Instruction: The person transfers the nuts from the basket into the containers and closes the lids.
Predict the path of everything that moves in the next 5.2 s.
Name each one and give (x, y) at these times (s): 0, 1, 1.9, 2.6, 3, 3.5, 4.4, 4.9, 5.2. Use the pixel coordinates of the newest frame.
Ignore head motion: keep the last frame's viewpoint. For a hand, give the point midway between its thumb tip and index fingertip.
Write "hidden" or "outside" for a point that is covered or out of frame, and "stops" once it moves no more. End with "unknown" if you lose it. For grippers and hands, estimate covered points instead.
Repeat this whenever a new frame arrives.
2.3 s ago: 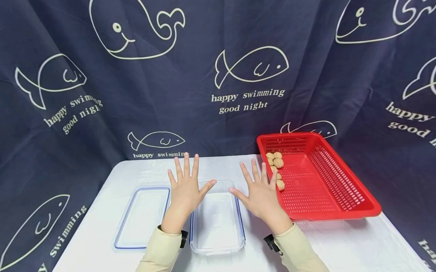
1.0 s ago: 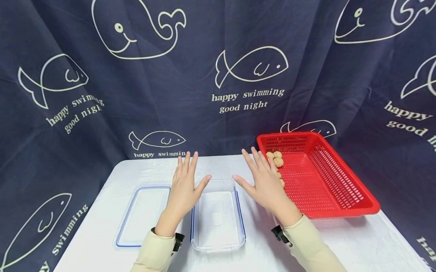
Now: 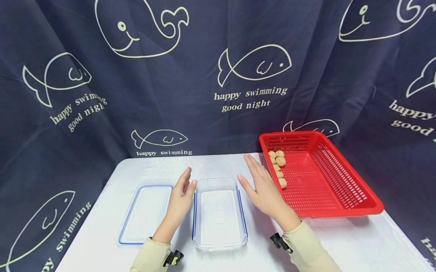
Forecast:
left hand: (196, 175) (199, 195) (199, 197) unknown
right hand: (245, 167) (246, 174) (251, 162) (278, 131) (286, 127) (292, 137) (287, 158) (287, 161) (287, 162)

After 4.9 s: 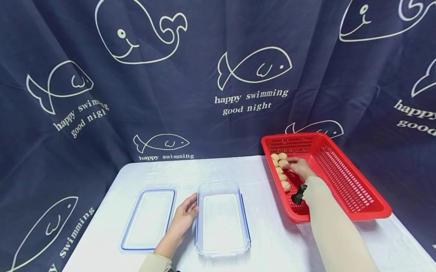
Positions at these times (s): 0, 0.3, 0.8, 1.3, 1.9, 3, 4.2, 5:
tan walnut: (283, 164) (284, 165) (284, 164) (285, 157) (288, 149) (269, 134) (231, 158) (220, 178)
right hand: (290, 163) (290, 164) (291, 163) (293, 155) (296, 147) (278, 132) (238, 157) (227, 176)

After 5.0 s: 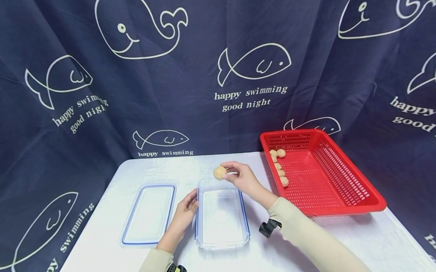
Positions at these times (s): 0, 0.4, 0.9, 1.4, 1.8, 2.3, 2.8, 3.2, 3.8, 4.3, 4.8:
tan walnut: (220, 173) (214, 172) (207, 174) (204, 178) (204, 182) (204, 183) (206, 186) (207, 191) (208, 206) stops
right hand: (227, 172) (221, 171) (213, 172) (210, 178) (210, 181) (210, 183) (211, 186) (213, 191) (212, 184) (215, 168) (233, 146)

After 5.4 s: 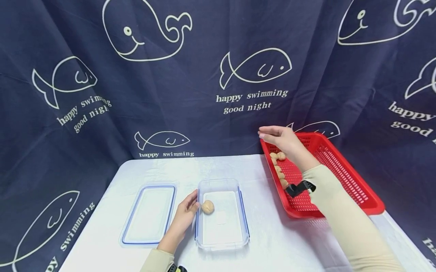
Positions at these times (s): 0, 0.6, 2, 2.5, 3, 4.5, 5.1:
tan walnut: (278, 168) (278, 168) (278, 168) (278, 168) (277, 168) (282, 152) (279, 145)
right hand: (264, 133) (281, 138) (287, 160) (283, 168) (282, 169) (287, 151) (284, 144)

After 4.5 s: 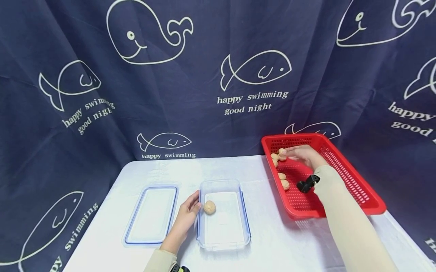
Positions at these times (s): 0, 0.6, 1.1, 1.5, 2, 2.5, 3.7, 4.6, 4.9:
tan walnut: (282, 153) (279, 145) (268, 144) (258, 148) (243, 159) (230, 176) (211, 206) (207, 217) (209, 223)
right hand: (287, 152) (285, 145) (273, 143) (264, 147) (248, 159) (235, 176) (216, 206) (211, 218) (211, 221)

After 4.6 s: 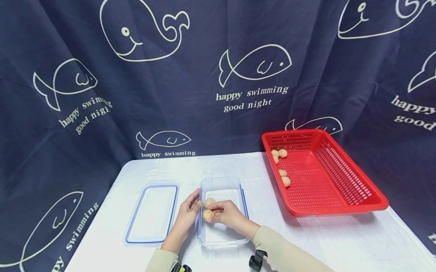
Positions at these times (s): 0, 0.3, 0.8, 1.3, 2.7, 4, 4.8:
tan walnut: (208, 215) (209, 221) stops
right hand: (211, 217) (212, 219) (213, 209) (219, 187) (281, 141) (288, 172) (286, 174)

